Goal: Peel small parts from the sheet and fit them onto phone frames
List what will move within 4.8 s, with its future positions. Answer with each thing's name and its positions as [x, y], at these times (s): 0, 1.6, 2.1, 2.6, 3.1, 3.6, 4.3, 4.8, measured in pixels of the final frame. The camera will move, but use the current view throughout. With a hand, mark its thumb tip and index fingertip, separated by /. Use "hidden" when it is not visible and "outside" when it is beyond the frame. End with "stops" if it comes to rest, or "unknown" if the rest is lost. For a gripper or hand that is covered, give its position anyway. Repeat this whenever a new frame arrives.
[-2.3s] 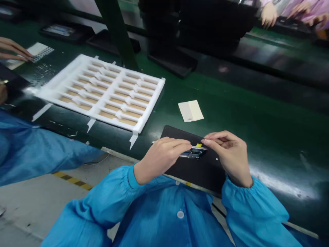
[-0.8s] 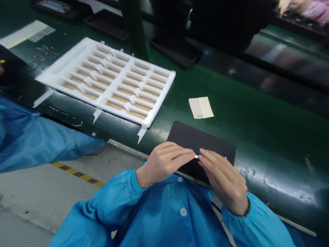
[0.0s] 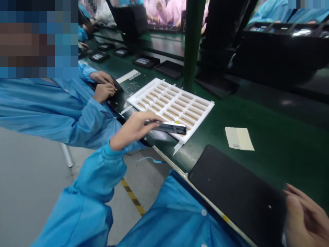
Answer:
phone frame with yellow tab: [166, 127] [153, 93] [153, 93] hidden hidden hidden hidden hidden
small cream backing sheet: [239, 139] [239, 139] [239, 139] [239, 139] [239, 139] [239, 139] [239, 133] [258, 155]
sheet with rows of small strips: hidden hidden hidden hidden outside hidden [296, 133] [284, 143]
left hand: [160, 124]/[164, 123] [179, 136]/[185, 130] [205, 154]/[209, 151] [170, 109]/[166, 96] [105, 89]/[114, 89] [185, 120]/[187, 117] [238, 163]/[241, 149] [256, 181]/[259, 172]
right hand: [291, 195]/[287, 188] [290, 191]/[282, 181] unknown

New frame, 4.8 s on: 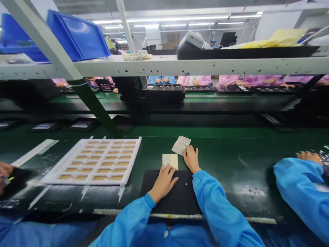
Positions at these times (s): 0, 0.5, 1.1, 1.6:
sheet with rows of small strips: [181, 145] [177, 147] [165, 150] [159, 149]
left hand: [176, 178]/[177, 171] [179, 171]/[177, 164] [176, 167]/[174, 160] [169, 150]/[166, 144]
right hand: [183, 152]/[183, 149] [183, 152]/[182, 149] [173, 150]/[173, 146] [169, 156]/[167, 155]

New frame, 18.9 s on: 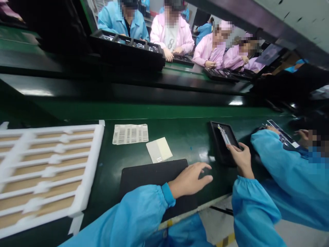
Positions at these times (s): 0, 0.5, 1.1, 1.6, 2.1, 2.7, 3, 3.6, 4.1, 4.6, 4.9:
phone frame with yellow tab: [224, 137] [191, 149] [166, 181] [159, 191] [148, 170] [147, 171] [147, 172] [155, 185] [156, 196] [151, 200] [152, 198]
shallow black tray: [226, 143] [233, 149] [147, 109] [114, 114] stops
left hand: [214, 179]/[213, 171] [188, 148]/[187, 141] [165, 177]/[169, 170] [163, 184]/[165, 179] [150, 161]/[148, 160] [149, 161]/[146, 160] [150, 162]/[146, 162] [152, 188]/[153, 185] [149, 198]/[151, 194] [147, 201]/[151, 195] [147, 201]/[151, 196]
right hand: [227, 144]/[237, 142] [214, 154]/[221, 148] [168, 117]/[167, 115] [156, 152]/[157, 153] [142, 125]/[141, 127] [142, 128]/[141, 130] [148, 117]/[148, 119] [168, 165]/[170, 155] [159, 192]/[154, 193] [155, 200]/[149, 197] [166, 202]/[150, 199]

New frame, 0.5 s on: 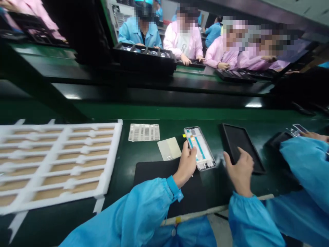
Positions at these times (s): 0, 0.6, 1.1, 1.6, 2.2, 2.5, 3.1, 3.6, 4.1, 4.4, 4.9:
phone frame with yellow tab: [199, 148] [174, 175] [168, 185] [158, 165] [157, 166] [157, 167] [164, 178] [165, 187] [160, 190] [162, 189] [171, 181]
shallow black tray: [243, 148] [159, 109] [131, 112] stops
left hand: [197, 146]/[196, 140] [174, 171]/[177, 166] [171, 178]/[173, 174] [160, 156]/[158, 156] [159, 157]/[156, 156] [160, 158]/[157, 158] [161, 180]/[163, 178] [159, 188]/[160, 185] [157, 191]/[160, 186] [157, 191]/[161, 187] [167, 182]/[168, 177]
right hand: [224, 155]/[232, 149] [177, 117]/[177, 115] [166, 149]/[166, 150] [153, 124]/[152, 125] [153, 127]/[152, 129] [159, 116]/[159, 118] [177, 160]/[179, 150] [168, 184]/[164, 184] [165, 190]/[159, 187] [174, 195]/[160, 189] [171, 153]/[171, 154]

